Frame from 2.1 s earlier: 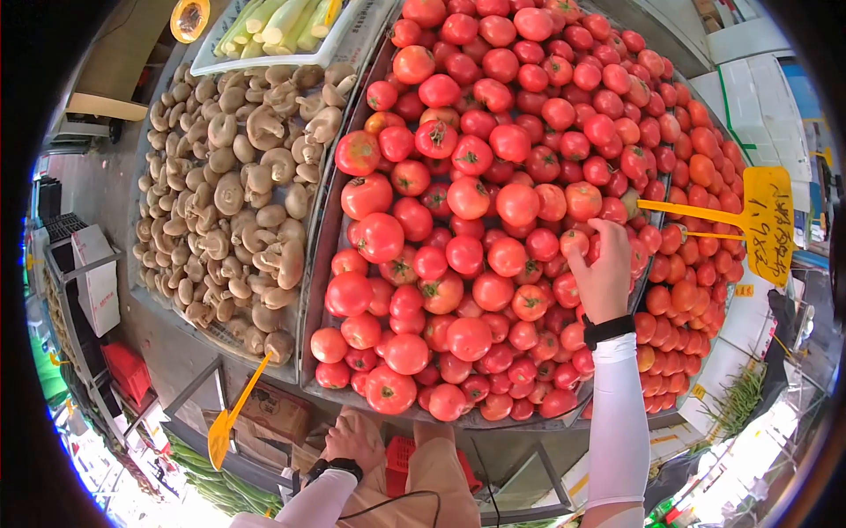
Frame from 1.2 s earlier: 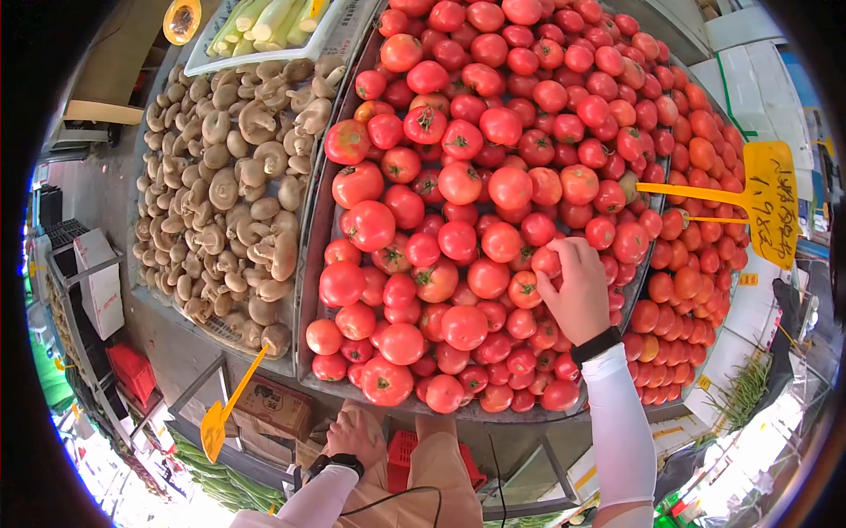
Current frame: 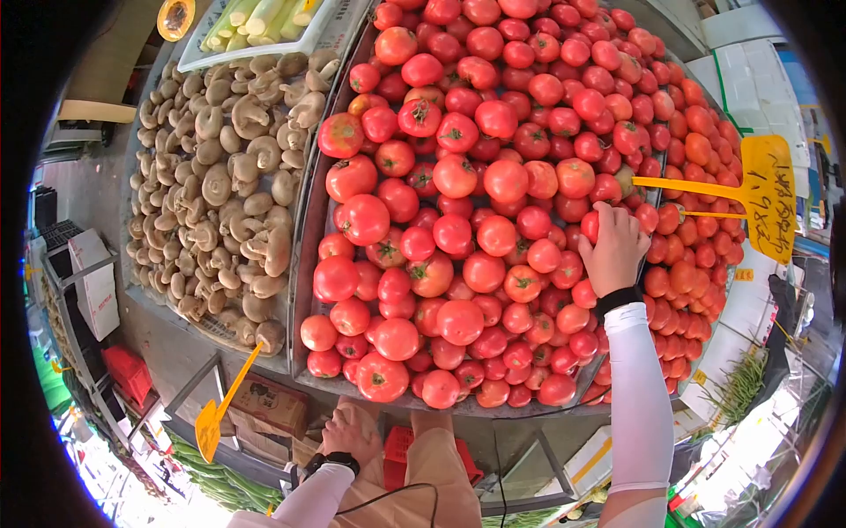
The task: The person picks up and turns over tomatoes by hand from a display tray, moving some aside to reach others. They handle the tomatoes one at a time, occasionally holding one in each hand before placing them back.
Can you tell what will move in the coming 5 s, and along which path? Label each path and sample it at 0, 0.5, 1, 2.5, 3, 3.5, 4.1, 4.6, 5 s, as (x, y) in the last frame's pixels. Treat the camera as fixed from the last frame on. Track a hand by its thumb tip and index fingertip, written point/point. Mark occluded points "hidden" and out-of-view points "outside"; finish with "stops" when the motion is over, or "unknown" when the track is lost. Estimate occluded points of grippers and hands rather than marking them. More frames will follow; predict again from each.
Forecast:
small pinkish-red tomato: (592, 226) (570, 224) stops
pinkish-red tomato: (575, 177) (575, 177) (575, 177) (599, 235) (598, 234) (597, 227) (576, 173) stops
right hand: (583, 238)/(598, 209) (563, 236)/(573, 208) (575, 230)/(587, 198) (600, 242)/(607, 211) (598, 250)/(599, 213) (596, 247)/(602, 206) (570, 193)/(587, 152) (568, 190)/(592, 154) (585, 128)/(606, 105)

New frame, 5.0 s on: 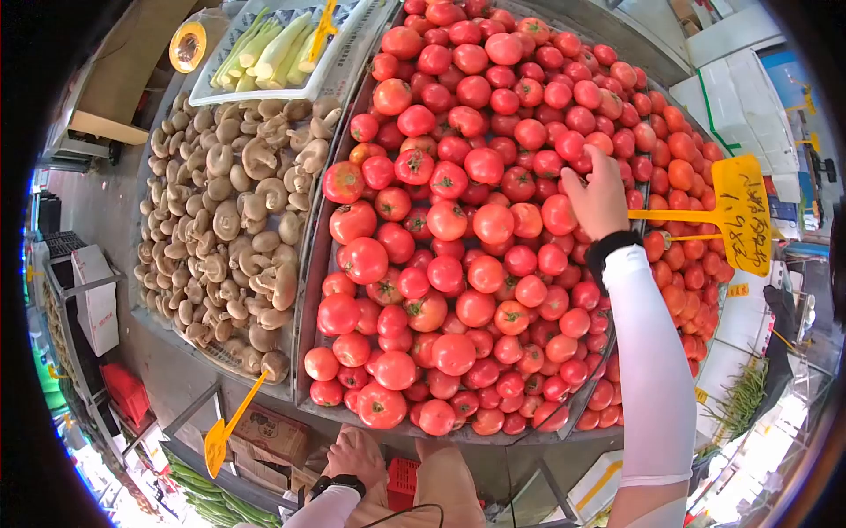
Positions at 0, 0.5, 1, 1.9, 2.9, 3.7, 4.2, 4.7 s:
small deep-red tomato: (582, 161) (552, 141) (533, 149) hidden hidden hidden hidden hidden
left hand: (377, 459)/(355, 435) (368, 448)/(345, 428) stops
right hand: (565, 169)/(585, 145) (539, 152)/(554, 127) (515, 177)/(522, 142) (521, 191)/(532, 207) unknown

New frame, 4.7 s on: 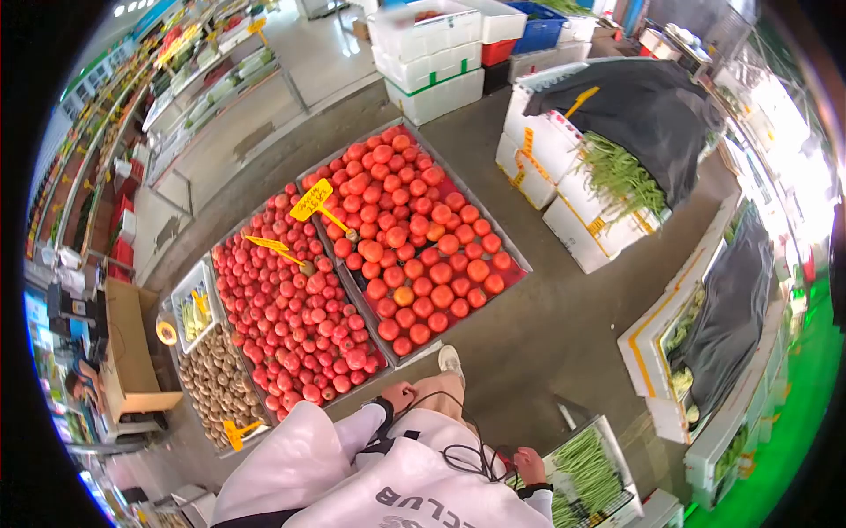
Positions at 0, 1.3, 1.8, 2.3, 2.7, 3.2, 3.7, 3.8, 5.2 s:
left hand: (414, 395)/(412, 392) (483, 299)/(481, 285) (485, 298)/(478, 284) (482, 302)/(479, 283) (483, 301)/(480, 284) (495, 289)/(495, 273) (484, 281)/(483, 264) (484, 278)/(482, 262) (478, 257)/(472, 241)
right hand: (516, 456)/(519, 451) (492, 291)/(493, 269) (494, 292)/(493, 271) (496, 290)/(494, 268) (496, 288)/(495, 269) (505, 267)/(495, 252) (507, 268)/(500, 251) (498, 254)/(493, 234) (483, 235)/(476, 219)

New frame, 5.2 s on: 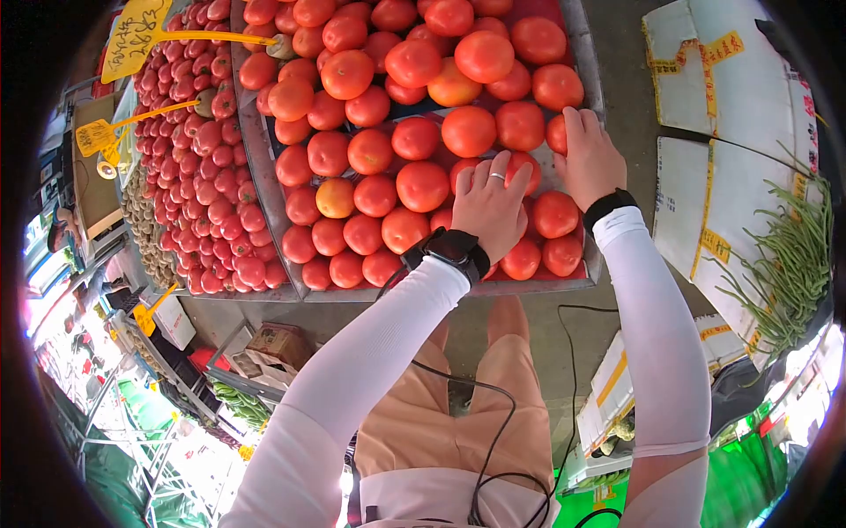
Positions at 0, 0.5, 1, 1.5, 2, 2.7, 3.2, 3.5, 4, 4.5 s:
orange-red tomato: (560, 133) (560, 167) stops
small orange-red tomato: hidden hidden hidden hidden (472, 16) (471, 15) (578, 87) (584, 132) stops
left hand: (517, 206)/(526, 164) (509, 223)/(520, 179) (430, 379)/(445, 355) (411, 386)/(413, 363) (435, 389)/(400, 346) (433, 380)/(397, 346) (436, 386)/(404, 353) (431, 383)/(400, 347) stops
right hand: (561, 155)/(568, 115) (558, 171)/(572, 135) (554, 111)/(559, 69) (554, 120)/(563, 75) (572, 105)/(552, 60) (444, 33)/outside (529, 106)/(538, 50) (556, 147)/(571, 109) (554, 148)/(564, 119) (526, 152)/(515, 104)

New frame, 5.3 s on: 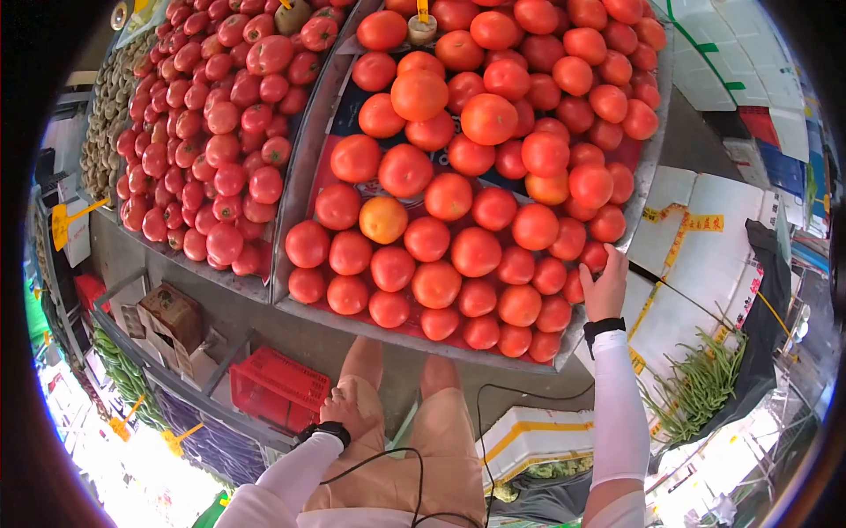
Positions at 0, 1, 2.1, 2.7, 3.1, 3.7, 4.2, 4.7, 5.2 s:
yellow-orange tomato: (383, 219) (383, 219) hidden (361, 215) (341, 216) (357, 216) (369, 213) stops
orange-red tomato: (427, 239) hidden hidden hidden hidden hidden (400, 240) (397, 237) (385, 234)
left hand: (379, 421)/(347, 379) (375, 415)/(347, 380) (366, 409)/(342, 376) stops
right hand: (583, 267)/(605, 245) (377, 248)/(378, 207) (323, 218)/(300, 182) (381, 237)/(350, 193) (351, 261)/(330, 219) (364, 239)/(352, 198) (416, 253)/(418, 214) (419, 260)/(402, 219) (431, 306)/(432, 264)

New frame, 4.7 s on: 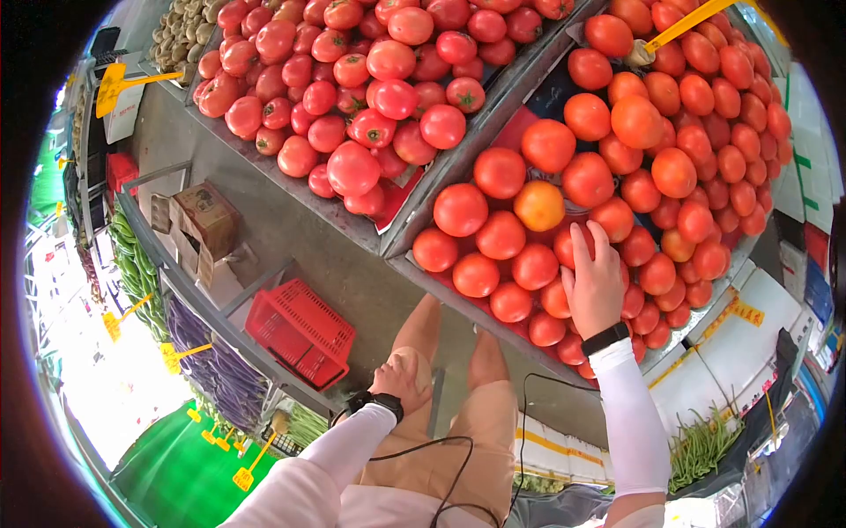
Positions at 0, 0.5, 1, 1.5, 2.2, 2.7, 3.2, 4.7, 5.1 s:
left hand: (429, 391)/(409, 354) (430, 388)/(410, 351) (429, 389)/(409, 355) (427, 390)/(409, 358) (429, 389)/(409, 360) (429, 388)/(410, 358) (428, 388)/(410, 357) (428, 391)/(422, 360) (522, 338)/(537, 312)
right hand: (568, 269)/(576, 228) (560, 316)/(584, 280) (563, 268)/(594, 241) (593, 285)/(623, 258) (595, 280)/(618, 259) (544, 333)/(567, 310) (536, 343)/(563, 318) (575, 378)/(600, 360) (552, 349)/(581, 329)

